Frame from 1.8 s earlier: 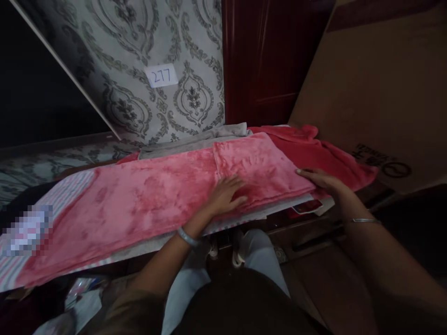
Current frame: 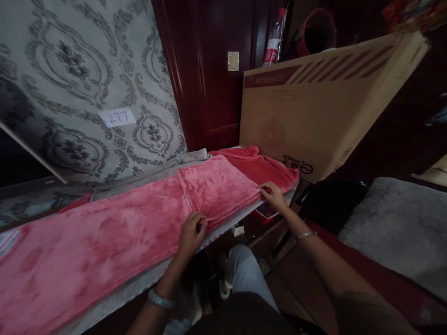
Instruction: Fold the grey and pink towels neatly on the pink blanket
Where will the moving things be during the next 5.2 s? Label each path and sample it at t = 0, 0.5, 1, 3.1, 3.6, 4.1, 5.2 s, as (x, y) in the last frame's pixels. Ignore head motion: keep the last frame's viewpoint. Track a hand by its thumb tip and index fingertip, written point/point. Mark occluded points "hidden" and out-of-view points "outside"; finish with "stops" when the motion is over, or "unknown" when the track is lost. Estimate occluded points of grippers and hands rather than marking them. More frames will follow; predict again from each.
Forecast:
pink plush towel: (143, 223) (144, 224) (142, 225) (167, 222) hidden hidden (192, 208)
coral-pink fleece blanket: (265, 167) (265, 167) (265, 167) (265, 167) (265, 167) (265, 167) (247, 171)
left hand: (206, 221)/(208, 221) (204, 225)/(208, 224) (206, 229)/(209, 225) outside unknown
right hand: (260, 190)/(257, 189) (265, 196)/(262, 196) (248, 191)/(244, 182) unknown

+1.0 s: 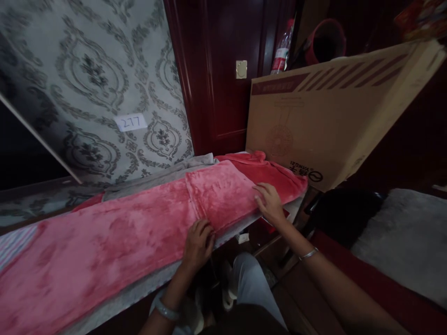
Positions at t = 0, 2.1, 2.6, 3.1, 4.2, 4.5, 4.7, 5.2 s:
pink plush towel: (150, 226) (173, 225) hidden hidden (198, 212) (196, 212) (192, 214) (190, 214)
coral-pink fleece blanket: (272, 175) (272, 175) (272, 175) (272, 175) (254, 176) (251, 171) (251, 172) (249, 174)
left hand: (211, 233)/(215, 230) outside unknown

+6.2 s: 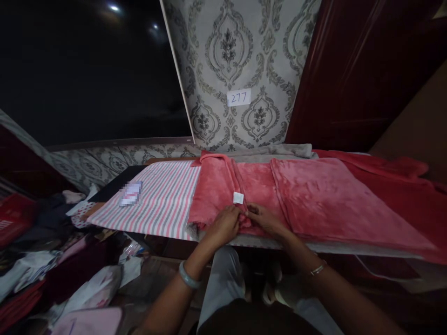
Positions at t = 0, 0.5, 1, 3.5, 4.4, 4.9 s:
pink plush towel: (286, 197) (283, 194) (284, 196) (250, 179) (275, 192) (281, 197)
coral-pink fleece blanket: (391, 184) (296, 190) (162, 198) (153, 194) (381, 172) (381, 172)
right hand: (243, 212)/(240, 212) (243, 215)/(239, 212) (243, 214)/(240, 209) (172, 161)/(170, 153) (253, 157)/(250, 154) (260, 163)/(256, 156)

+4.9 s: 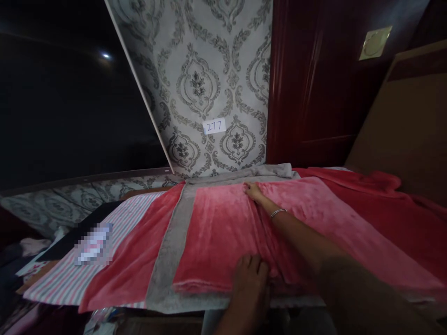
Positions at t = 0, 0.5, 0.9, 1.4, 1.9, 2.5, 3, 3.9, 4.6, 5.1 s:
left hand: (259, 281)/(268, 272) (268, 284)/(273, 274) (185, 287)/(189, 269) (183, 289)/(186, 276) (184, 289)/(188, 276) (179, 293)/(181, 287) (172, 262)/(175, 248) (221, 201)/(219, 197) (242, 184)/(242, 183) (255, 179)/(253, 180)
right hand: (244, 190)/(241, 181) (246, 195)/(243, 185) (257, 225)/(255, 207) (266, 245)/(262, 223) (268, 248)/(262, 229) (266, 250)/(256, 232) (265, 256)/(255, 233) (266, 266)/(253, 238) (265, 272)/(252, 244) (294, 269)/(285, 249)

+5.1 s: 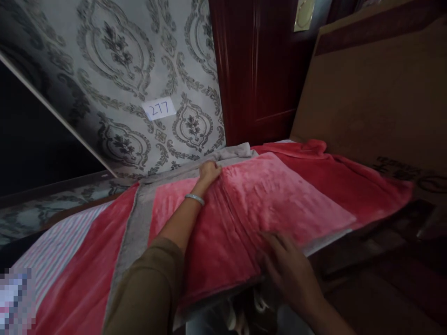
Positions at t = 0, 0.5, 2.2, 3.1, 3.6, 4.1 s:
pink plush towel: (237, 214) (239, 213) (228, 212) (222, 208) (225, 206) (227, 206)
left hand: (218, 168)/(215, 169) (221, 174)/(220, 177) unknown
right hand: (262, 251)/(253, 234) (264, 247)/(258, 248) (267, 157)/(270, 160) (319, 192)/(314, 189) (342, 219)/(335, 199) (340, 216)/(331, 192)

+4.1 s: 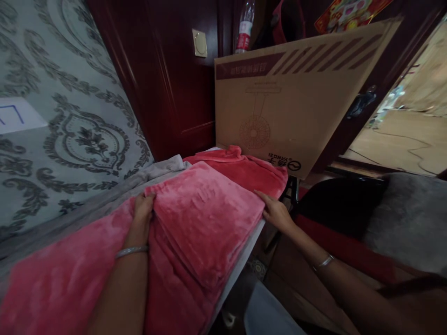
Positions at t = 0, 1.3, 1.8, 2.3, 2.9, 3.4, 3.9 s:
pink plush towel: (168, 242) (172, 237) (189, 230) (187, 230) (176, 247) (188, 253) (189, 247)
right hand: (263, 208)/(253, 191) (262, 205)/(252, 195) (262, 206)/(252, 195) (264, 206)/(253, 193) (245, 212)/(239, 194) (223, 279)/(208, 272) (205, 311)/(198, 311)

